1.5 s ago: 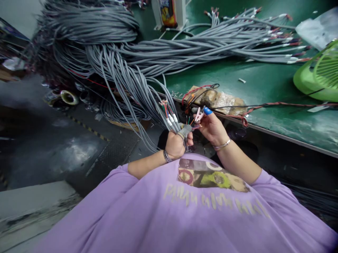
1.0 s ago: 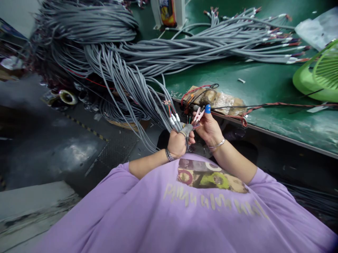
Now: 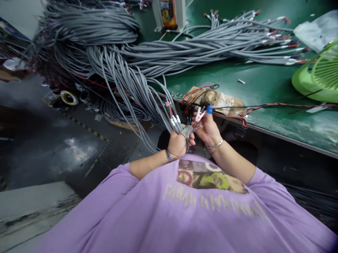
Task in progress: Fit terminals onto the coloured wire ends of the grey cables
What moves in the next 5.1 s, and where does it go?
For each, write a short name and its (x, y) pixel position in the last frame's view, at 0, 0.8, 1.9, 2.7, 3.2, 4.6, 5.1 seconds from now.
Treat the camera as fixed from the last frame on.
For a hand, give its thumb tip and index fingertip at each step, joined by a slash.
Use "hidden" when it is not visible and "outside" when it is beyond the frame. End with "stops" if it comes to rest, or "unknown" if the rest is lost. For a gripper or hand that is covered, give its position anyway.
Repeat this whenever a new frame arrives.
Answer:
bunch of grey cables with coloured wire ends: (176, 125) (178, 129) (177, 128) (182, 131) (183, 129) (182, 131) (177, 130)
left hand: (194, 125)/(190, 132) (194, 130)/(190, 137) (192, 130)/(189, 136) (198, 133)/(192, 140) (200, 134)/(196, 140) (197, 136)/(194, 140) (193, 129)/(191, 136)
right hand: (209, 103)/(200, 111) (195, 129)/(195, 128) (196, 133)/(194, 132) (199, 132)/(198, 131) (194, 131)/(198, 131) (189, 131)/(193, 132) (191, 129)/(196, 131)

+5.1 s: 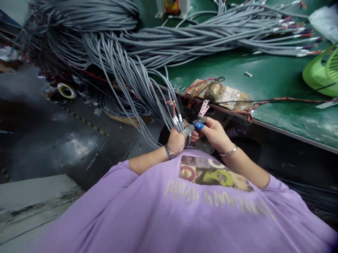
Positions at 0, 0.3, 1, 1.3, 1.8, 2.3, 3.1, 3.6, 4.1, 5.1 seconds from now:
bunch of grey cables with coloured wire ends: (179, 125) (176, 123) (175, 124) (180, 125) (176, 125) (179, 121) (181, 119) stops
left hand: (197, 124)/(193, 131) (193, 119)/(191, 128) (192, 122)/(189, 128) (196, 126)/(192, 133) (193, 125)/(190, 132) (198, 123)/(194, 128) (200, 121)/(194, 127) (199, 119)/(194, 125) (202, 120)/(196, 127) (201, 119)/(193, 124)
right hand: (195, 124)/(198, 127) (195, 124)/(198, 125) (199, 128)/(198, 126) (193, 125)/(196, 125) (194, 124)/(196, 125) (208, 105)/(203, 114) (216, 95)/(199, 107) (213, 95)/(201, 107) stops

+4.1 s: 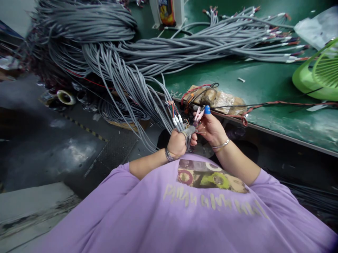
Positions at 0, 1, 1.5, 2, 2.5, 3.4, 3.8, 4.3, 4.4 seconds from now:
left hand: (198, 125)/(193, 131) (197, 124)/(190, 129) (194, 126)/(189, 132) (195, 123)/(189, 128) (194, 124)/(190, 130) (194, 121)/(191, 128) (195, 123)/(191, 130) (192, 130)/(189, 136) (194, 132)/(191, 138)
right hand: (207, 101)/(194, 109) (207, 101)/(196, 111) (208, 103)/(198, 113) (207, 104)/(194, 113) (209, 102)/(195, 111) (207, 105)/(196, 117) (206, 105)/(186, 116) (200, 127)/(200, 132) (196, 131)/(199, 132)

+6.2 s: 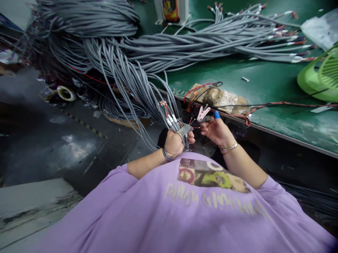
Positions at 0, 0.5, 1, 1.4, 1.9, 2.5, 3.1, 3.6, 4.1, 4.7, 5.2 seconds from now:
bunch of grey cables with coloured wire ends: (173, 124) (182, 123) (180, 126) (178, 124) (181, 124) (173, 122) (181, 123) (181, 126) (180, 126) (188, 141) (172, 129)
left hand: (192, 124)/(190, 129) (200, 123)/(197, 130) (199, 125)/(195, 132) (197, 123)/(194, 129) (200, 123)/(195, 130) (191, 120)/(189, 127) (197, 120)/(192, 122) (196, 124)/(191, 127) (195, 128)/(195, 130) (206, 147)/(196, 151) (190, 131)/(194, 131)
right hand: (211, 111)/(204, 122) (212, 100)/(198, 110) (216, 101)/(199, 114) (211, 102)/(200, 113) (208, 102)/(198, 112) (211, 101)/(201, 113) (211, 100)/(199, 111) (216, 102)/(200, 112) (222, 115)/(213, 122) (200, 143)/(198, 136) (194, 136)/(197, 133)

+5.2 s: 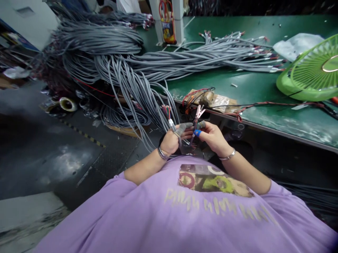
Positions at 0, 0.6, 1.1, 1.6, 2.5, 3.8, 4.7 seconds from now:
bunch of grey cables with coloured wire ends: (173, 126) (184, 129) (174, 126) (176, 127) (178, 128) (179, 129) (181, 129)
left hand: (189, 126)/(193, 129) (197, 132)/(191, 134) (188, 125)/(186, 132) (192, 127)/(187, 134) (193, 129)/(188, 137) (195, 129)/(189, 140) (197, 132)/(189, 141)

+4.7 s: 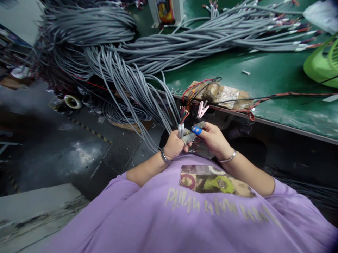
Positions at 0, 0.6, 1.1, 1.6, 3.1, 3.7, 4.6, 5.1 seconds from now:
bunch of grey cables with coloured wire ends: (181, 131) (176, 127) (182, 119) (184, 121) (184, 122) (181, 124) (183, 122) (178, 124)
left hand: (199, 134)/(191, 143) (193, 130)/(188, 136) (199, 123)/(193, 129) (201, 125)/(194, 131) (202, 123)/(194, 132) (200, 125)/(194, 134) (201, 123)/(194, 131) (196, 123)/(193, 131)
right hand: (192, 130)/(195, 130) (213, 107)/(202, 120) (212, 98)/(199, 111) (212, 95)/(199, 108) (205, 98)/(200, 108) (208, 98)/(199, 107) (212, 96)/(199, 108) (207, 100)/(200, 106)

